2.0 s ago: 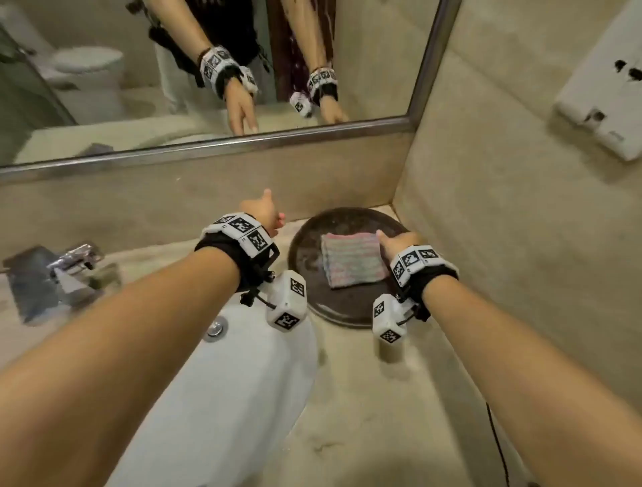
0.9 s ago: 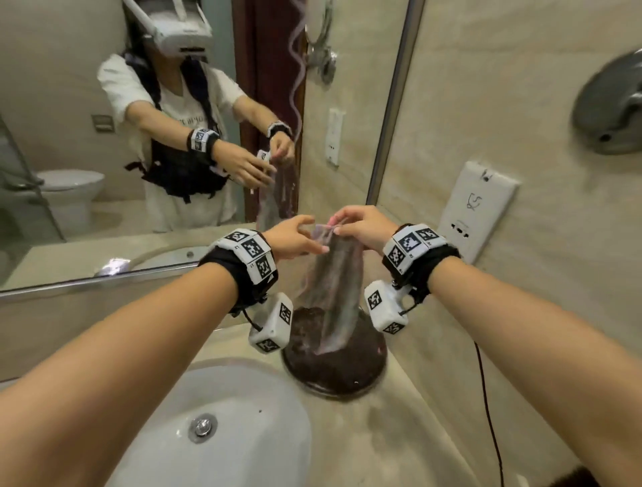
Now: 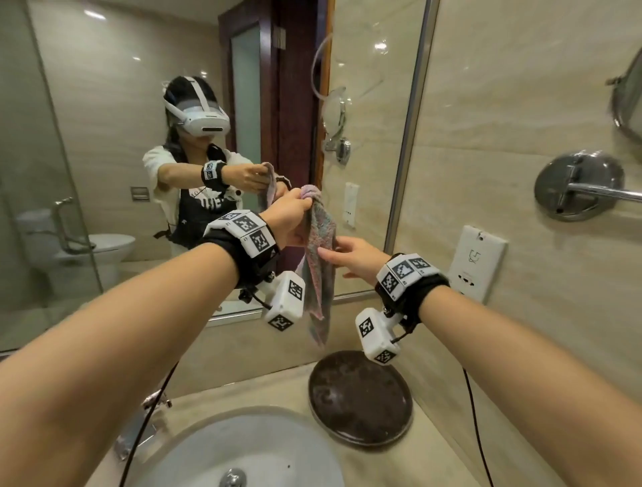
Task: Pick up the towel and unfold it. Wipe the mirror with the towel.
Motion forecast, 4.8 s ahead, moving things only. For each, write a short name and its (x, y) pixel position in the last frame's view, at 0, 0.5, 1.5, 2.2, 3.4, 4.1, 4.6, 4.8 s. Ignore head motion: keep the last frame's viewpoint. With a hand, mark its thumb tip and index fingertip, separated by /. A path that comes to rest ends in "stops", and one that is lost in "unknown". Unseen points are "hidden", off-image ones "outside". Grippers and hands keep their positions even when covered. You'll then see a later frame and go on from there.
gray and pink striped towel: (319, 263) (336, 227) (378, 93) (365, 76) (375, 93) (314, 89) (322, 102) (325, 110)
left hand: (308, 208)/(316, 202) (287, 192)/(279, 193) (269, 86)/(247, 47) (264, 77)/(246, 59) (258, 82)/(248, 57) (256, 81)/(248, 67) (259, 93)/(252, 48) (291, 119)/(289, 86)
right hand: (316, 248)/(316, 248) (338, 200)/(346, 203) (372, 49)/(383, 30) (356, 45)/(375, 26) (367, 76)/(389, 59) (302, 81)/(304, 43) (309, 98)/(315, 59) (312, 104)/(317, 66)

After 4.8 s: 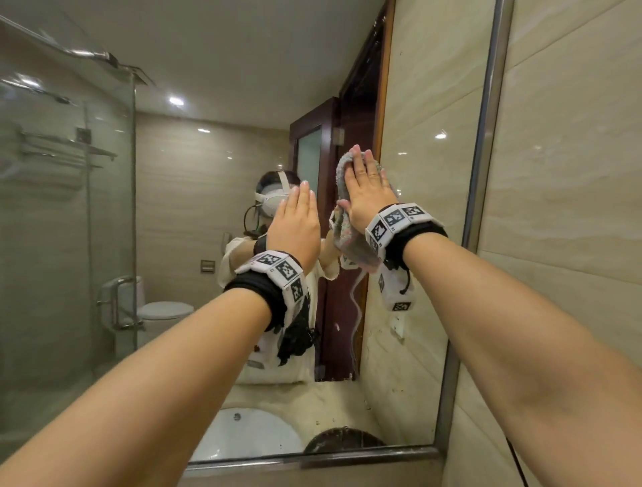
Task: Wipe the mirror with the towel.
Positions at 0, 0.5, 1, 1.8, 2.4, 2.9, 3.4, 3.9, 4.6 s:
gray and pink striped towel: (356, 209) (412, 241) (362, 214) (407, 257) (384, 256) (368, 306) (371, 289) (362, 308) (372, 333)
left hand: (310, 222)/(310, 185) (308, 219)/(306, 193) (303, 221)/(305, 196) (324, 249)/(309, 197) (325, 252)/(308, 198) (321, 253)/(308, 199) (321, 255)/(308, 199) (324, 293)/(304, 242) (315, 306)/(300, 256)
right hand: (339, 203)/(348, 163) (400, 225)/(421, 192) (343, 206)/(344, 168) (387, 242)/(409, 208) (369, 248)/(377, 210) (354, 308)/(352, 275) (353, 276)/(372, 241) (341, 298)/(358, 262) (354, 328)/(340, 300)

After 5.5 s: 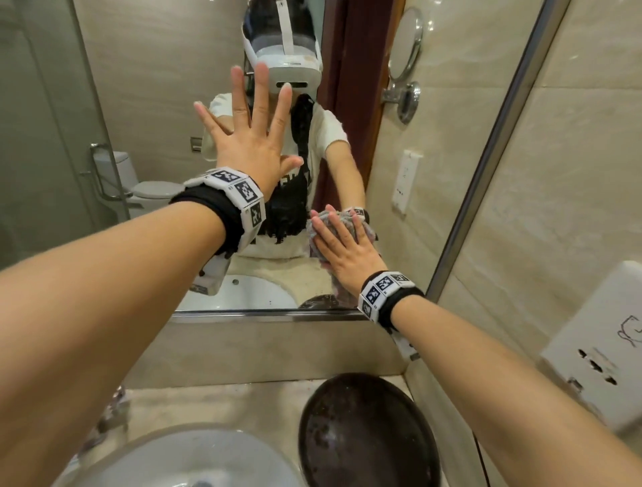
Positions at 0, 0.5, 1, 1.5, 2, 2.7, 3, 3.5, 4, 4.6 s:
gray and pink striped towel: (341, 246) (338, 262) (375, 258) (332, 295) (356, 286) (386, 304) (391, 318) (400, 253) (423, 100) outside
left hand: (305, 157)/(288, 81) (303, 248)/(302, 189) (298, 249)/(302, 191) (297, 249)/(302, 194) (299, 247)/(303, 197) (301, 242)/(301, 200) (301, 240)/(300, 198) (299, 248)/(302, 200) (291, 220)/(287, 169) outside
right hand: (325, 256)/(311, 226) (320, 274)/(309, 239) (354, 253)/(370, 217) (320, 334)/(296, 300) (335, 312)/(329, 266) (389, 349)/(373, 290) (380, 335)/(410, 296) (388, 240)/(418, 219) (425, 60)/(465, 4) outside

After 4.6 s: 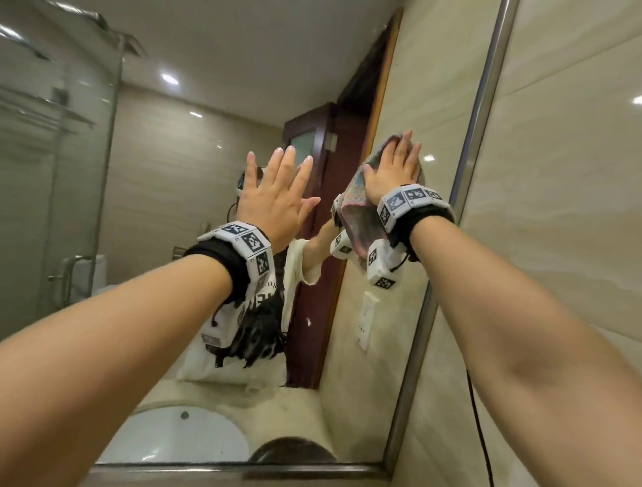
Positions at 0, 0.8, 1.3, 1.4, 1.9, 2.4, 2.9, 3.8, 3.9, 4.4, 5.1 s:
gray and pink striped towel: (373, 198) (378, 202) (383, 222) (384, 196) (326, 229) (287, 380) (247, 426) (212, 445) (240, 441) (258, 439) (6, 412)
left hand: (314, 195)/(307, 153) (305, 196)/(291, 154) (311, 202)/(298, 165) (305, 193)/(290, 155) (261, 222)/(244, 192) (188, 358)/(173, 331) (105, 427)/(94, 398) (70, 438)/(64, 410) (111, 431)/(106, 402) (114, 430)/(110, 402) outside
right hand: (365, 167)/(395, 139) (381, 165)/(417, 150) (388, 189)/(427, 180) (386, 159)/(425, 146) (294, 221)/(311, 177) (244, 409)/(235, 369) (218, 454)/(188, 424) (182, 470)/(155, 442) (210, 474)/(186, 442) (227, 471)/(210, 433) outside

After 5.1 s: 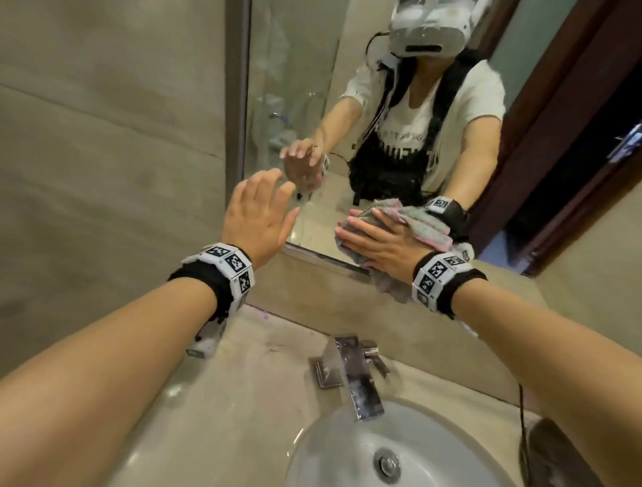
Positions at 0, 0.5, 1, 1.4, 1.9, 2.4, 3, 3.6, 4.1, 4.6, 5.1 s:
gray and pink striped towel: (396, 239) (442, 245) (319, 223) (306, 217) (450, 147) outside outside outside outside outside outside
left hand: (294, 205)/(284, 183) (329, 186)/(322, 163) (250, 201)/(245, 185) (240, 194)/(238, 177) (266, 59)/(247, 7) outside outside outside outside outside outside
right hand: (352, 267)/(333, 231) (405, 249)/(401, 213) (281, 266)/(269, 226) (284, 266)/(265, 225) (401, 145)/(402, 94) outside outside outside outside outside outside

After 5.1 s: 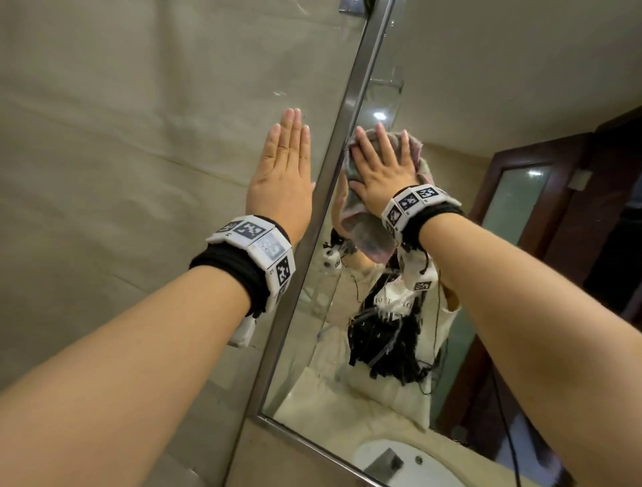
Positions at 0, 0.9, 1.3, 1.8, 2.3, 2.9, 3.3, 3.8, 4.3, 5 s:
gray and pink striped towel: (378, 196) (421, 218) (383, 303) (440, 258) (390, 362) (384, 253) (327, 317) (309, 387) (305, 420) (394, 331)
left hand: (322, 175)/(309, 121) (301, 193)/(306, 143) (300, 194)/(306, 143) (291, 237)/(305, 189) (288, 267)/(298, 225) (288, 263)/(297, 223) (288, 265)/(297, 223) (275, 303)/(291, 262) (264, 338)/(280, 297) (261, 337)/(276, 298)
right hand: (348, 182)/(350, 142) (399, 203)/(416, 165) (362, 295)/(361, 267) (419, 245)/(439, 205) (371, 365)/(373, 330) (359, 244)/(367, 206) (307, 314)/(305, 281) (287, 413)/(281, 373) (294, 463)/(278, 415) (362, 334)/(372, 289)

